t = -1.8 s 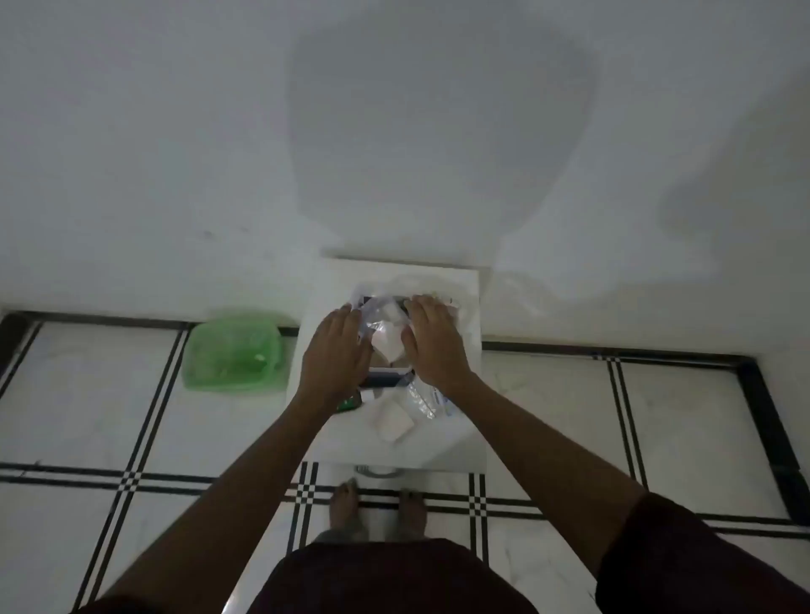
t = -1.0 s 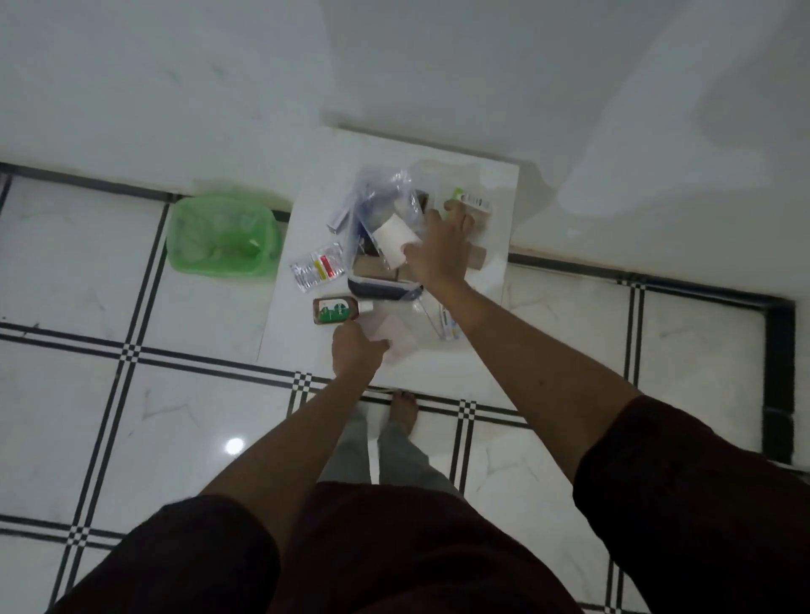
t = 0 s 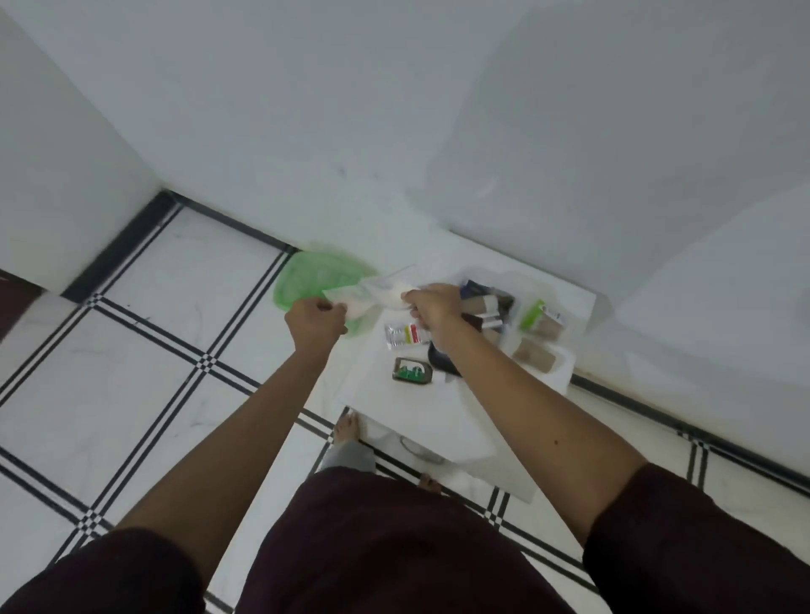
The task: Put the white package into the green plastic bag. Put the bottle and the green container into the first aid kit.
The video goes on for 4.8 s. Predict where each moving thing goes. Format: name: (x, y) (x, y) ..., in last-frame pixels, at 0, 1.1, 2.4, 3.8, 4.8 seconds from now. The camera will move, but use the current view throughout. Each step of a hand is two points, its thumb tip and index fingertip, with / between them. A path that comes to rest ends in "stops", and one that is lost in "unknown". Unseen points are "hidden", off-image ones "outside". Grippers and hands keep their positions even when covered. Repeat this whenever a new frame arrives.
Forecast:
white gauze package in clear wrap: (394, 292) (322, 269) hidden hidden hidden
white gauze package in clear wrap: (353, 304) (301, 272) hidden hidden hidden
brown bottle with green label: (414, 371) (414, 371) (414, 371) (409, 365) (460, 347)
green-lidded cotton swab container: (543, 319) (543, 319) (543, 319) (541, 301) (476, 303)
left hand: (342, 305)/(341, 316) (287, 284)/(290, 287) (449, 331)/(455, 328) (400, 374)/(410, 349) (444, 334)/(447, 333)
right hand: (404, 298)/(409, 296) (332, 288)/(338, 291) (499, 340)/(496, 343) (538, 325)/(550, 300) (475, 315)/(479, 292)

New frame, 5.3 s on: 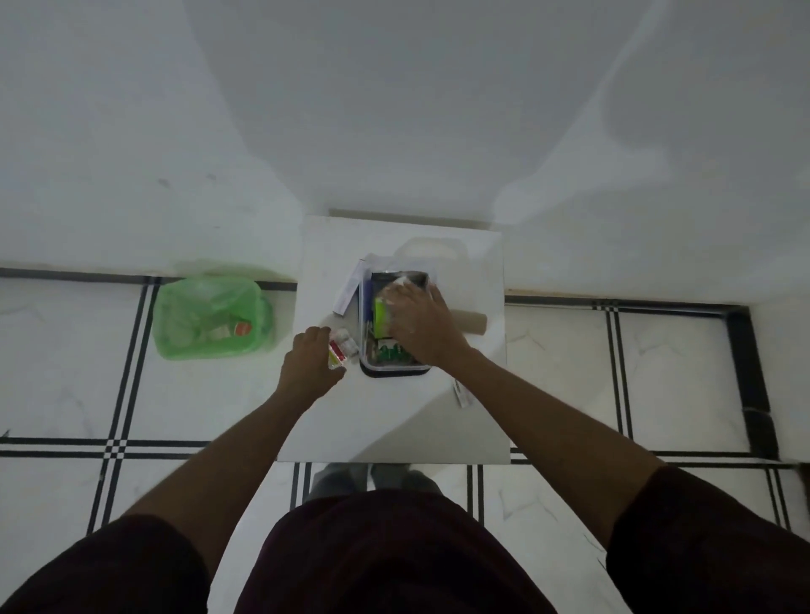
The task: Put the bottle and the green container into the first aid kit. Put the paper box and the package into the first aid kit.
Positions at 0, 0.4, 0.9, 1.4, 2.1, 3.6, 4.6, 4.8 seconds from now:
silver blister pack with red stripe: (339, 351) (338, 368) (321, 348) (356, 258) hidden hidden hidden hidden
tan bandage roll: (467, 322) (459, 320) (462, 298) (411, 263) (410, 288) (398, 292) (398, 292) hidden
slim white paper box: (347, 290) (347, 290) (347, 290) (347, 290) hidden (335, 275) (406, 350) (408, 344)
blue and white plaster package: (462, 392) (462, 392) (462, 392) (462, 392) (462, 392) (480, 346) (431, 301) (412, 309)
left hand: (342, 375)/(326, 337) (332, 368)/(320, 356) (312, 352)/(309, 351) (348, 256)/(346, 255) (394, 278)/(395, 284) (346, 286)/(330, 289) (387, 355)/(395, 341) (382, 343)/(385, 336)
right hand: (391, 319)/(388, 295) (471, 328)/(465, 305) (469, 314)/(469, 297) (421, 281)/(415, 253) (433, 300)/(430, 294) (476, 327)/(481, 332) (450, 304)/(455, 301) (430, 311)/(434, 311)

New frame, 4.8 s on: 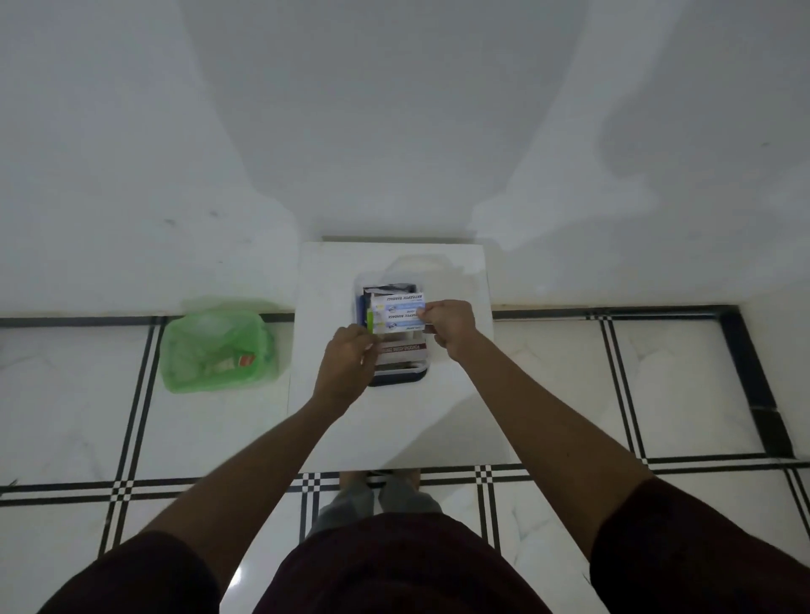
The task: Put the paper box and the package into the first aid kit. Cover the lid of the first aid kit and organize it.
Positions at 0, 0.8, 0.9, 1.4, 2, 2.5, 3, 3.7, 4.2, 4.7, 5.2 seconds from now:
green-lidded cotton swab container: (383, 324) (383, 324) (383, 324) (336, 328) (358, 327) hidden hidden hidden hidden hidden hidden
tan bandage roll: hidden hidden hidden (344, 295) (365, 297) hidden hidden hidden hidden hidden hidden
slim white paper box: (399, 348) (386, 349) (386, 349) (347, 347) (366, 347) hidden hidden hidden hidden hidden hidden
blue and white plaster package: (399, 313) (394, 316) (395, 314) (351, 312) (371, 313) hidden hidden hidden hidden hidden hidden
clear plastic first aid box: (391, 329) (391, 329) (391, 329) (343, 319) (364, 319) (383, 317) (386, 321) (382, 323) (382, 322) (382, 321) hidden
black lid with first aid label: (397, 380) (397, 380) (397, 380) (395, 335) (430, 313) (393, 307) (386, 314) stops
left hand: (374, 347)/(376, 342) (357, 333)/(356, 318) (356, 331)/(360, 323) (304, 336)/(309, 322) (326, 336)/(330, 321) (342, 323)/(341, 316) (357, 335)/(346, 330) (354, 360)/(347, 358) (353, 344)/(345, 335) (344, 298)/(354, 322) (359, 305)/(340, 273)
right hand: (416, 315)/(420, 314) (386, 327)/(396, 315) (390, 316)/(404, 303) (401, 352)/(422, 360) (436, 301)/(438, 295) (358, 333)/(368, 323) (424, 334)/(431, 330) (414, 352)/(423, 350) (410, 348)/(423, 338) (414, 294)/(409, 320) (396, 300)/(418, 275)

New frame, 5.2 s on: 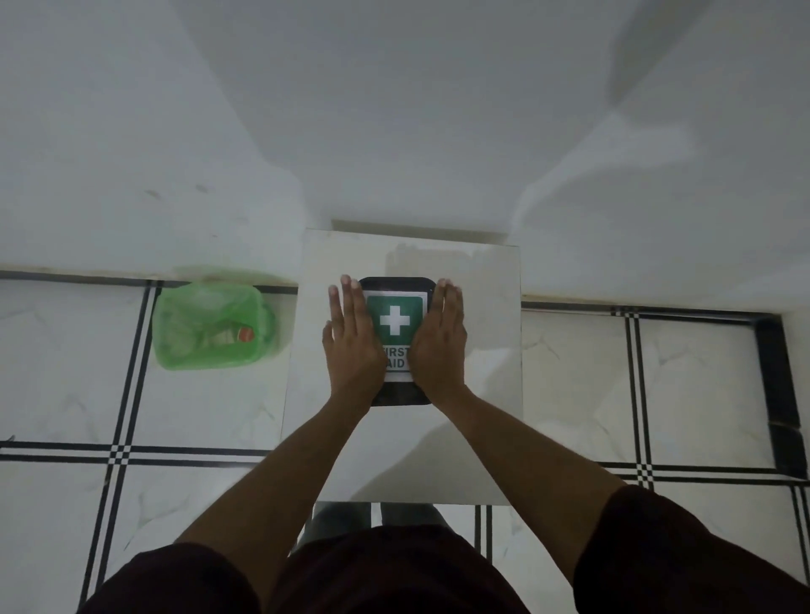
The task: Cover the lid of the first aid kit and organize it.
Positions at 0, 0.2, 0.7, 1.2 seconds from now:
left hand: (369, 325)/(349, 285) (384, 320)/(364, 285) (384, 319)/(366, 280) (387, 337)/(375, 300)
right hand: (413, 318)/(441, 289) (395, 323)/(431, 284) (400, 323)/(427, 287) (407, 332)/(426, 299)

